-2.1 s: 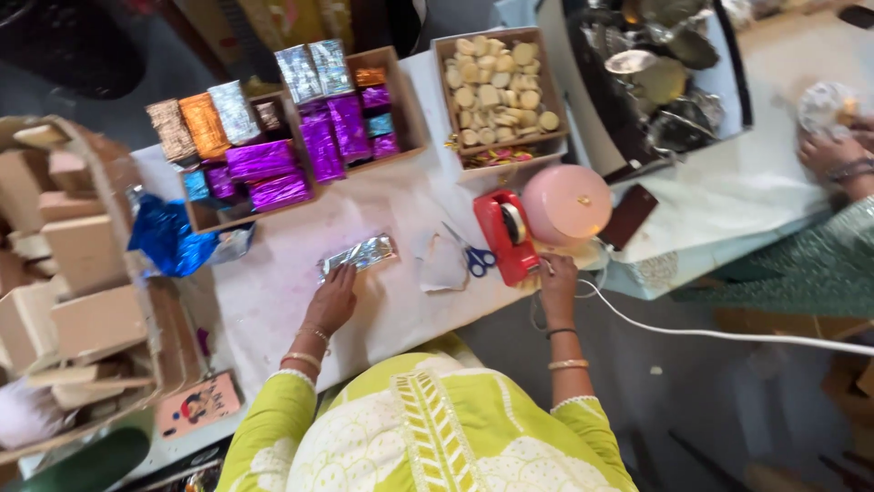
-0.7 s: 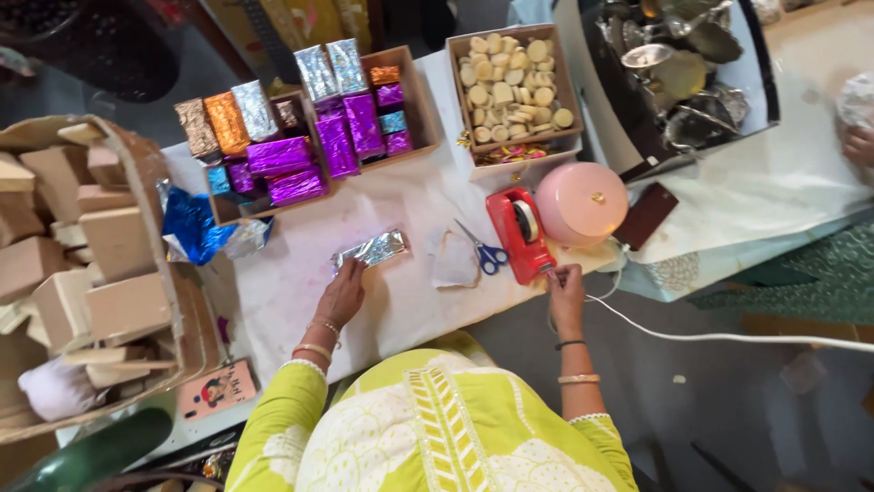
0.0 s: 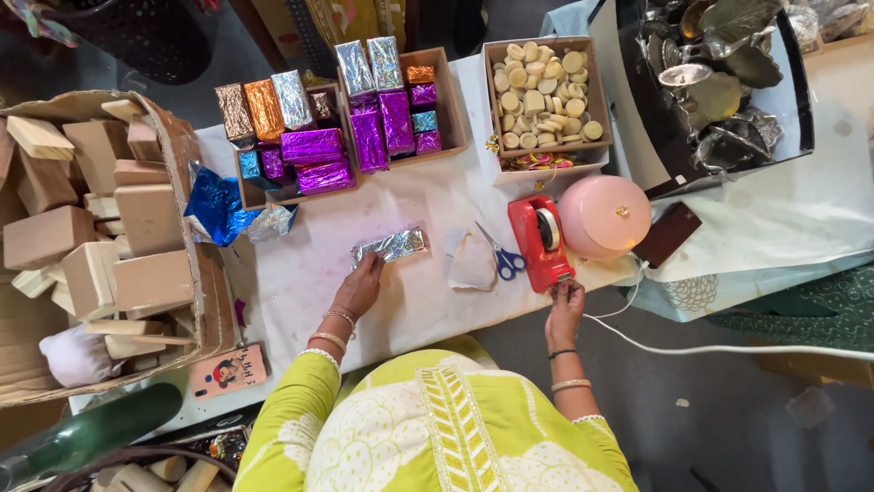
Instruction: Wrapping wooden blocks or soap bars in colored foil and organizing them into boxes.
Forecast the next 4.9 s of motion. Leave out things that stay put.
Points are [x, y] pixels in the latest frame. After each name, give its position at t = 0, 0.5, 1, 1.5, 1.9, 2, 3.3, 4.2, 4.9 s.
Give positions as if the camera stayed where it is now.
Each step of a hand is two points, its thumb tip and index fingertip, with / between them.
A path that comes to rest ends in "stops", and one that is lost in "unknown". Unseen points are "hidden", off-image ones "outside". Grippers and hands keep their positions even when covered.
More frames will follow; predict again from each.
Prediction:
silver foil-wrapped block: [391, 247] [394, 249] [393, 252] [395, 251] [394, 251] [395, 252] [392, 249] [408, 242] [409, 245]
left hand: [377, 277]/[383, 259] [379, 281]/[385, 262] [381, 282]/[388, 265] [382, 282]/[389, 263] [381, 281]/[388, 263] [382, 281]/[388, 265] [382, 285]/[385, 261] [410, 260]/[396, 243] [412, 252]/[404, 230]
right hand: [565, 282]/[566, 281] [482, 294]/[483, 295] [390, 256]/[396, 254] [393, 259]/[397, 256] [392, 261]/[396, 255] [393, 262]/[399, 250] [397, 266]/[396, 250] [428, 280]/[431, 270] [416, 253]/[412, 230]

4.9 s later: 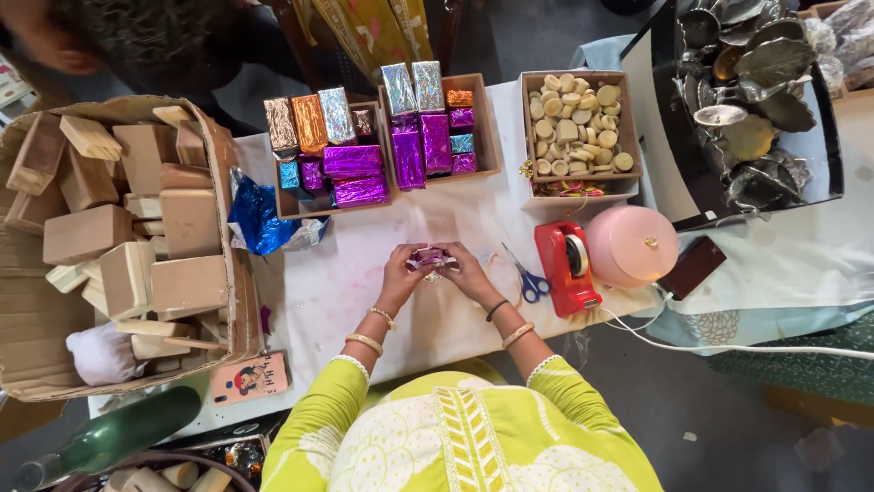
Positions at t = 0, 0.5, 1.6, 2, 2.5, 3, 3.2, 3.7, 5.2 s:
left hand: [433, 268]/[426, 245] [431, 260]/[428, 251] [417, 260]/[406, 257] [417, 262]/[416, 255] [417, 260]/[414, 255] [417, 274]/[423, 260] [419, 273]/[424, 262] [417, 250]/[416, 242] [419, 253]/[419, 247]
right hand: [437, 269]/[433, 246] [436, 263]/[440, 242] [429, 259]/[422, 244] [428, 258]/[419, 245] [428, 259]/[423, 243] [430, 253]/[426, 235] stops

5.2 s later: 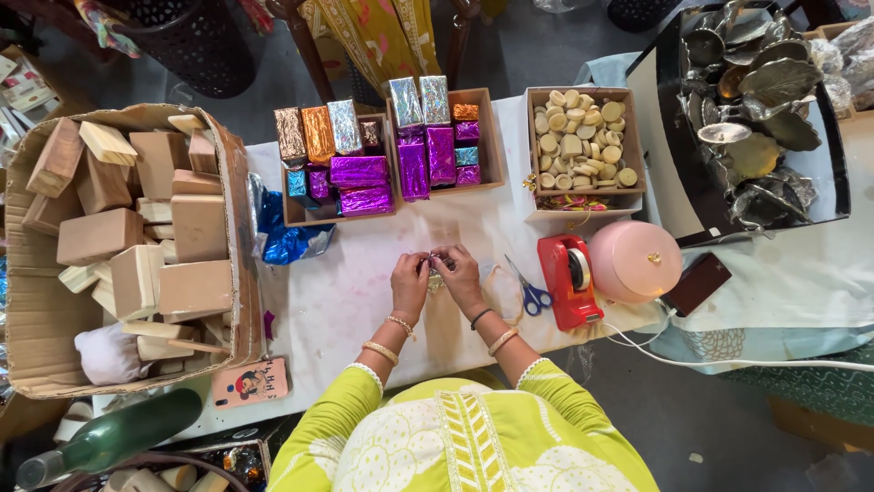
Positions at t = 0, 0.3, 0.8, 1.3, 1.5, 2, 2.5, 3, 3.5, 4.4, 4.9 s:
left hand: [426, 261]/[426, 255] [426, 262]/[425, 258] [426, 263]/[427, 258] [429, 267]/[426, 258] [429, 268]/[428, 262] [426, 270]/[429, 264] [426, 277]/[430, 263] [427, 271]/[427, 257] [428, 271]/[424, 264] [430, 286]/[430, 266] [431, 286]/[432, 263]
right hand: [434, 257]/[435, 253] [434, 259]/[434, 254] [433, 261]/[435, 259] [434, 264]/[434, 259] [435, 267]/[438, 263] [438, 277]/[435, 265] [449, 279]/[434, 261] [439, 271]/[441, 256] [443, 260]/[441, 247] [435, 254]/[430, 249] [432, 257]/[432, 242]

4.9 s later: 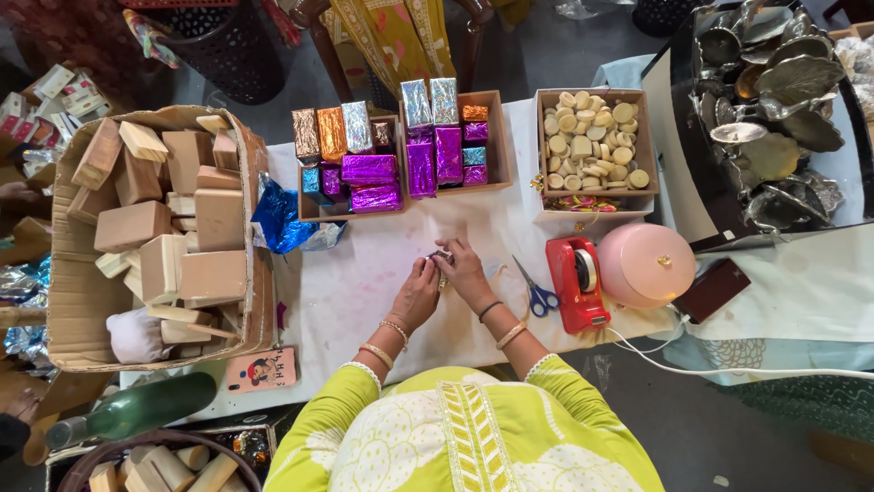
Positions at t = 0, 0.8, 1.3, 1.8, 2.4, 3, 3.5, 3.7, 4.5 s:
left hand: [435, 286]/[437, 263] [432, 291]/[436, 267] [428, 274]/[439, 255] [419, 275]/[437, 259] [419, 271]/[434, 257] [425, 271]/[434, 260] stops
right hand: [436, 257]/[437, 243] [443, 272]/[436, 258] [449, 274]/[435, 261] [464, 271]/[468, 260] [603, 315]/[615, 304] [599, 314]/[601, 310] [596, 309]/[601, 311] [599, 310]/[604, 312] [602, 315]/[614, 316]

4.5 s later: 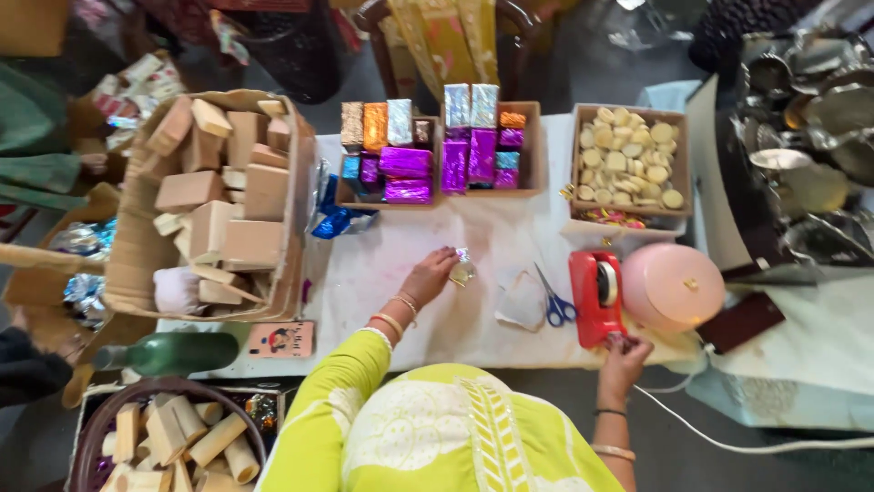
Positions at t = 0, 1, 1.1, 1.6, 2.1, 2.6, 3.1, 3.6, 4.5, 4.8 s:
silver foil-wrapped block: [462, 265] [463, 265] [462, 266] [463, 268] [461, 272] [461, 269] [461, 269] [462, 269] [483, 264] [482, 268]
left hand: [447, 270]/[458, 257] [448, 269]/[457, 258] [448, 270]/[457, 259] [450, 275]/[457, 263] [448, 277]/[458, 261] [451, 274]/[454, 261] [450, 274]/[453, 261] [451, 274]/[455, 260] [470, 266]/[467, 251] [465, 279]/[463, 261]
right hand: [619, 334]/[632, 336] [615, 342]/[618, 342] [613, 346]/[615, 347] [504, 297]/[508, 297] [461, 259]/[466, 257] [457, 263]/[467, 250] [458, 264]/[476, 253] [468, 271]/[478, 261] [486, 304]/[492, 293] [487, 278]/[498, 260]

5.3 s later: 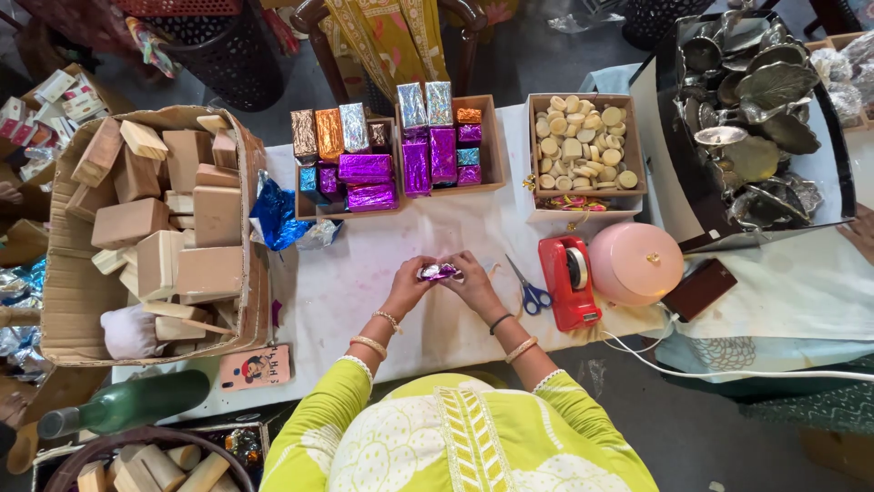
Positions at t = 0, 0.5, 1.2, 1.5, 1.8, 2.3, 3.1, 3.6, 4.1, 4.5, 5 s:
right hand: [441, 279]/[439, 261] [440, 270]/[442, 257] [448, 274]/[441, 261] [446, 263]/[446, 260] [436, 275]/[438, 258] [433, 267]/[436, 256] [452, 265]/[444, 256] [438, 253]/[441, 253] [448, 271]/[456, 255] [456, 255]/[453, 247] [449, 261]/[451, 257]

